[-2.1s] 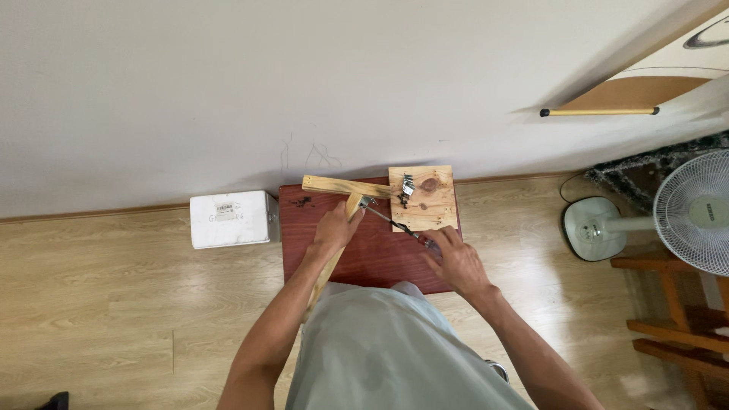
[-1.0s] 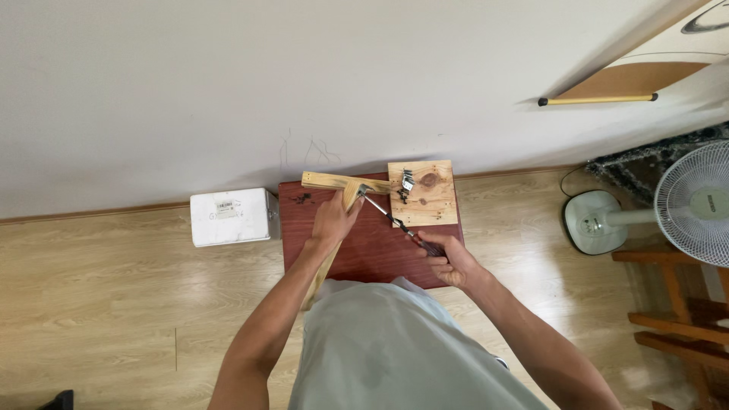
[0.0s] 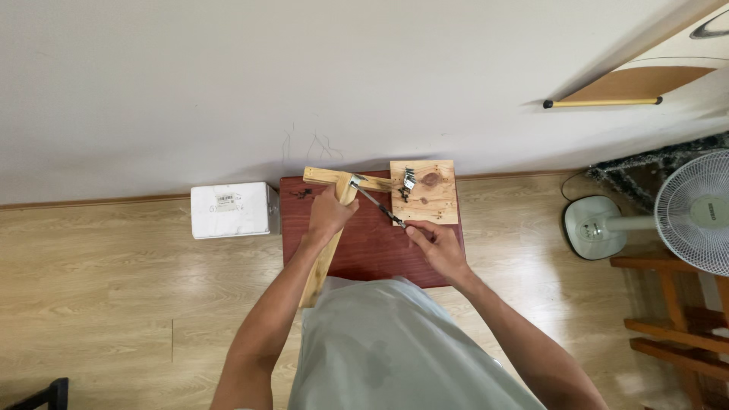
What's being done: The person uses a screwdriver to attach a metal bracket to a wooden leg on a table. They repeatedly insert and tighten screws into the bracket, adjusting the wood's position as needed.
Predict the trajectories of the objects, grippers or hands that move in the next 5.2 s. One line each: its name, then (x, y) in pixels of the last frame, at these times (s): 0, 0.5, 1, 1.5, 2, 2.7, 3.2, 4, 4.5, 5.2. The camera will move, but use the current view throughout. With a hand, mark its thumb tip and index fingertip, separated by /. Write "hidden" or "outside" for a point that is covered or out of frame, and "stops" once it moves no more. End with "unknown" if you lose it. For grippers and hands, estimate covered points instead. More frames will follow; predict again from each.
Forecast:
wooden leg with metal bracket: (326, 243) (326, 243) (332, 228) (334, 227) (327, 252) (337, 259) (343, 280) (355, 273) (362, 265) (376, 271)
black-handled screwdriver: (393, 218) (399, 217) (399, 217) (400, 222) (404, 228) (431, 209) (423, 186) (412, 178) (415, 181) (418, 193)
left hand: (358, 203)/(343, 195) (356, 204)/(344, 196) (352, 208)/(344, 197) (353, 208)/(345, 195) (358, 222)/(340, 207) (352, 210)/(351, 213) (358, 223)/(351, 222) (354, 215)/(356, 228) (361, 210)/(366, 218) (390, 212)/(395, 219)
right hand: (410, 232)/(406, 226) (410, 234)/(413, 222) (413, 236)/(413, 222) (413, 240)/(413, 228) (419, 245)/(420, 235) (426, 226)/(438, 238) (423, 194)/(432, 194) (417, 185)/(424, 181) (414, 186)/(418, 183) (403, 204)/(405, 199)

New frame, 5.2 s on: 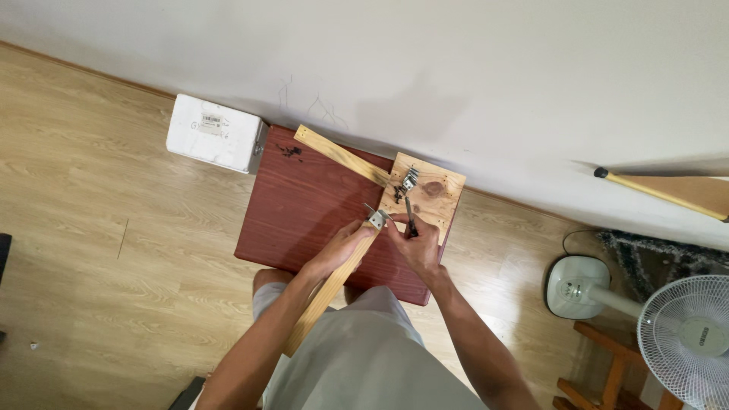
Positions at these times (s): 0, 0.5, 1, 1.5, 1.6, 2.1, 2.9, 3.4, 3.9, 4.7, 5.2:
black-handled screwdriver: (410, 216) (402, 216) (401, 219) (438, 200) (439, 198) (412, 189) (425, 196) (403, 217) (385, 223) (377, 220) (372, 214)
left hand: (371, 228)/(375, 234) (373, 226)/(375, 233) (373, 225)/(374, 233) (359, 222)/(360, 229) (356, 221)/(355, 231) (346, 216)/(345, 230) (347, 222)/(351, 230) (360, 219)/(363, 223) (365, 223)/(368, 224) (372, 224)/(372, 223) (371, 224)/(363, 217)
right hand: (389, 223)/(394, 217) (387, 225)/(390, 218) (386, 223)/(389, 216) (418, 207)/(421, 207) (421, 206)/(425, 208) (401, 199)/(406, 201) (409, 202)/(414, 199) (383, 227)/(389, 220) (378, 229)/(385, 227) stops

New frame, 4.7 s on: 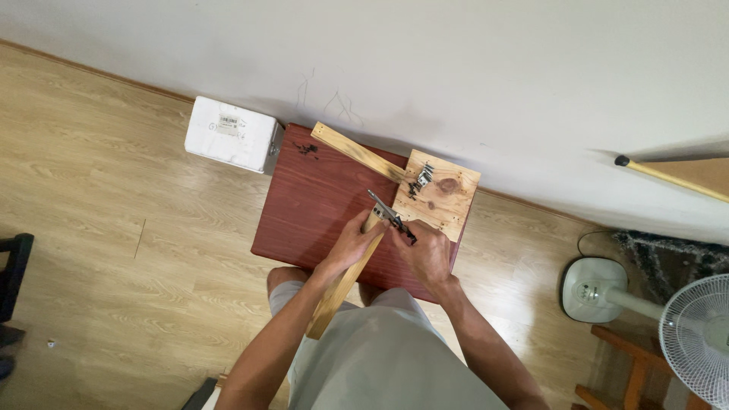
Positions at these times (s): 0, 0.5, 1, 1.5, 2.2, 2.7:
wooden leg with metal bracket: (346, 274) (345, 269) (342, 263) (329, 256) (334, 260) (328, 257)
black-handled screwdriver: (393, 218) (388, 212) (401, 205) (403, 222) (402, 218) (403, 227)
small black screw: hidden hidden (371, 200) (358, 192) (364, 197) (368, 207)
left hand: (387, 223)/(386, 222) (386, 222)/(378, 216) (364, 200)/(367, 206) (351, 194)/(351, 201) (357, 197)/(356, 205) (362, 204)/(350, 207)
right hand: (394, 229)/(402, 230) (392, 224)/(398, 227) (403, 231)/(409, 218) (420, 238)/(420, 225) (417, 233)/(418, 222) (420, 242)/(421, 228)

